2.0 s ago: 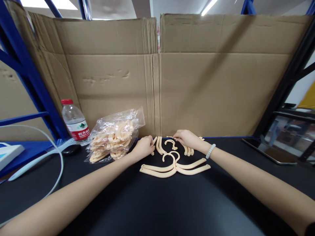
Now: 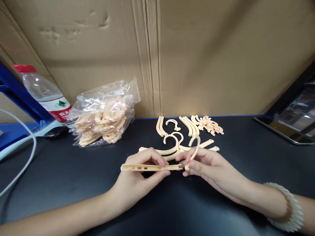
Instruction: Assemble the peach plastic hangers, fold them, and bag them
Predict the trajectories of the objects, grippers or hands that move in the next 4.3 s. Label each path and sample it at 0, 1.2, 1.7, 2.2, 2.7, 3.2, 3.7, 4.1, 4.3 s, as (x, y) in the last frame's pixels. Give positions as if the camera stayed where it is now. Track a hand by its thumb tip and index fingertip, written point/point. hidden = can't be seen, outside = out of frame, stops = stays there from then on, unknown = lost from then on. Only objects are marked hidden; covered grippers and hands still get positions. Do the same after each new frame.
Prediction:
peach plastic hanger arm: (150, 168) (155, 164) (151, 160) (146, 156) (146, 157) (143, 157) (140, 160) (143, 166) (143, 164)
peach plastic hanger hook: (195, 148) (197, 152) (191, 154) (178, 145) (178, 146) (176, 145) (171, 157) (169, 168) (171, 166)
peach plastic hanger arm: (188, 126) (188, 126) (188, 126) (188, 126) (188, 124) (185, 129) (191, 142) (199, 151) (201, 152)
left hand: (168, 170)/(164, 171) (172, 170)/(166, 170) (179, 176)/(176, 170) (176, 169)/(173, 165) (177, 169)/(173, 166) (176, 170)/(171, 166) (176, 174)/(172, 169) (178, 180)/(176, 177) (179, 180)/(178, 177)
right hand: (186, 163)/(185, 164) (184, 165)/(187, 170) (184, 168)/(178, 162) (194, 133)/(188, 132) (193, 133)/(188, 135) (202, 134)/(195, 132) (183, 163)/(183, 152) (180, 169)/(178, 168) (181, 171)/(178, 170)

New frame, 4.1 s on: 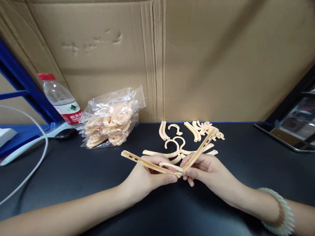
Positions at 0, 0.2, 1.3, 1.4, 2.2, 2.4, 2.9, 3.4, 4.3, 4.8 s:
peach plastic hanger arm: (149, 165) (149, 163) (149, 163) (150, 163) (147, 160) (146, 160) (148, 164) (148, 165) (149, 160) (159, 163)
peach plastic hanger hook: (173, 167) (174, 165) (177, 164) (177, 163) (171, 156) (171, 155) (172, 169) (174, 168) (168, 146) (179, 159)
peach plastic hanger arm: (199, 151) (201, 152) (205, 156) (206, 156) (200, 159) (212, 159) (211, 159) (206, 163) (209, 159) (202, 166)
left hand: (180, 180)/(179, 177) (181, 180)/(180, 177) (180, 184)/(178, 180) (179, 185)/(177, 181) (180, 175)/(176, 172) (178, 174)/(174, 172) (181, 183)/(180, 178) (182, 184)/(182, 184) (179, 170)/(169, 169) (156, 150)/(149, 153)
right hand: (182, 170)/(180, 168) (183, 171)/(180, 171) (181, 176)/(178, 176) (181, 177)/(178, 177) (179, 181)/(175, 177) (184, 173)/(182, 172) (185, 173)/(183, 176) (185, 179)/(180, 180) (196, 161)/(200, 158) (209, 164)/(212, 166)

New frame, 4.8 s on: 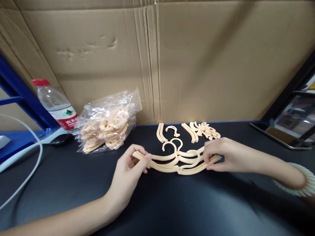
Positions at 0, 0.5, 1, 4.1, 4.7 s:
peach plastic hanger arm: (157, 167) (163, 170) (166, 171) (157, 164) (157, 164)
peach plastic hanger hook: (176, 162) (185, 144) (180, 147) (179, 141) (179, 141)
peach plastic hanger arm: (198, 168) (198, 167) (198, 165) (199, 155) (199, 155)
peach plastic hanger arm: (158, 133) (158, 133) (158, 133) (158, 133) (152, 128)
peach plastic hanger hook: (173, 128) (173, 128) (173, 128) (173, 128) (174, 119)
left hand: (153, 153)/(146, 157) (161, 175)/(167, 176) (161, 174)/(166, 178) (153, 133)/(156, 131) (158, 127)/(156, 123)
right hand: (207, 165)/(210, 167) (208, 163)/(211, 165) (207, 160)/(208, 161) (179, 113)/(182, 117) (174, 121)/(175, 122)

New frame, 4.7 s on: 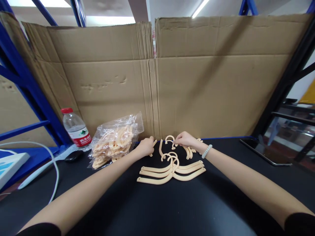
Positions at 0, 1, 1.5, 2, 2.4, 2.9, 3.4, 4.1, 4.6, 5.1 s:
peach plastic hanger arm: (153, 146) (153, 189) (155, 195) (156, 195) (153, 188) (155, 185) (151, 180) (145, 183) stops
peach plastic hanger hook: (171, 138) (183, 173) (181, 176) (180, 176) (181, 178) (176, 176) (172, 172) (168, 177) (167, 176) (168, 179)
peach plastic hanger arm: (188, 152) (188, 152) (188, 152) (188, 152) (188, 152) (188, 152) (185, 148) (178, 152) (180, 159) (179, 167)
left hand: (158, 145)/(156, 141) (162, 191)/(159, 189) (162, 198)/(164, 191) (162, 197)/(166, 191) (163, 193)/(163, 190) (170, 194)/(164, 188) (172, 191)/(165, 190) (169, 191)/(166, 190) (168, 188)/(166, 187) (171, 192)/(169, 190)
right hand: (171, 140)/(172, 141) (179, 186)/(178, 187) (177, 191)/(175, 191) (174, 190)/(175, 191) (173, 189)/(175, 192) (171, 192)/(174, 195) (188, 153)/(184, 154) (188, 158)/(184, 156) (177, 176)/(176, 173) (172, 184)/(171, 184)

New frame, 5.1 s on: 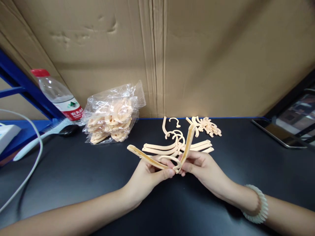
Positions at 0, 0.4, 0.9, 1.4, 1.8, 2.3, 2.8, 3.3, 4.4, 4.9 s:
peach plastic hanger arm: (149, 160) (148, 162) (146, 158) (158, 160) (161, 167) (162, 155) stops
peach plastic hanger hook: (174, 159) (173, 159) (174, 147) (178, 146) (179, 146) (179, 137) stops
peach plastic hanger arm: (188, 146) (188, 155) (195, 158) (199, 162) (200, 165) (197, 155) (197, 153) (204, 152) stops
peach plastic hanger arm: (164, 127) (164, 127) (164, 127) (164, 127) (164, 127) (164, 127) (164, 127) (164, 127) (159, 119) (160, 160)
peach plastic hanger hook: (175, 119) (175, 119) (175, 119) (175, 119) (175, 119) (175, 119) (175, 119) (175, 119) (183, 107) (199, 140)
left hand: (178, 173)/(177, 171) (178, 172)/(176, 171) (172, 164)/(166, 165) (158, 153)/(150, 150) (159, 165)/(163, 164) (155, 156)/(164, 154) (148, 150)/(158, 150) (134, 138)/(144, 143) (162, 118)/(161, 115) (164, 161)/(164, 160)
right hand: (179, 165)/(177, 164) (176, 173)/(179, 171) (188, 162)/(190, 157) (209, 158)/(213, 155) (209, 162)/(213, 161) (205, 152)/(210, 155) (206, 143)/(208, 145) (212, 129)/(213, 136) (183, 110)/(184, 115) (190, 155)/(189, 156)

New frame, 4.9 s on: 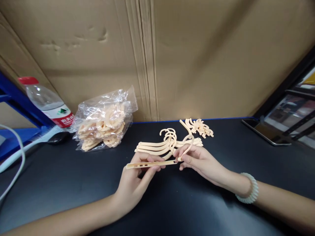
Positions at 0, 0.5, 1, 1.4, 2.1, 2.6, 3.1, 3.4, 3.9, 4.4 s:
peach plastic hanger arm: (152, 165) (153, 168) (155, 171) (155, 172) (151, 160) (150, 160) (147, 159) (146, 158) (141, 160) (142, 161)
peach plastic hanger hook: (189, 143) (181, 149) (181, 152) (181, 154) (180, 152) (168, 153) (166, 152) (165, 152) (168, 151) (167, 159)
peach plastic hanger arm: (188, 128) (188, 128) (188, 128) (188, 128) (188, 128) (187, 128) (197, 128) (189, 130) (181, 141) (184, 147)
left hand: (157, 165)/(156, 165) (157, 170)/(160, 166) (161, 173)/(163, 168) (160, 173)/(164, 172) (166, 168)/(162, 161) (171, 172)/(170, 175) (170, 170)/(167, 172) (169, 168)/(164, 169) (169, 168)/(164, 168) (170, 173)/(169, 170)
right hand: (181, 158)/(180, 159) (179, 165)/(178, 166) (177, 166)/(177, 167) (175, 168)/(177, 170) (172, 168)/(175, 167) (193, 132)/(185, 135) (196, 125)/(192, 125) (196, 130)/(191, 130) (175, 158)/(178, 150) (171, 165)/(171, 164)

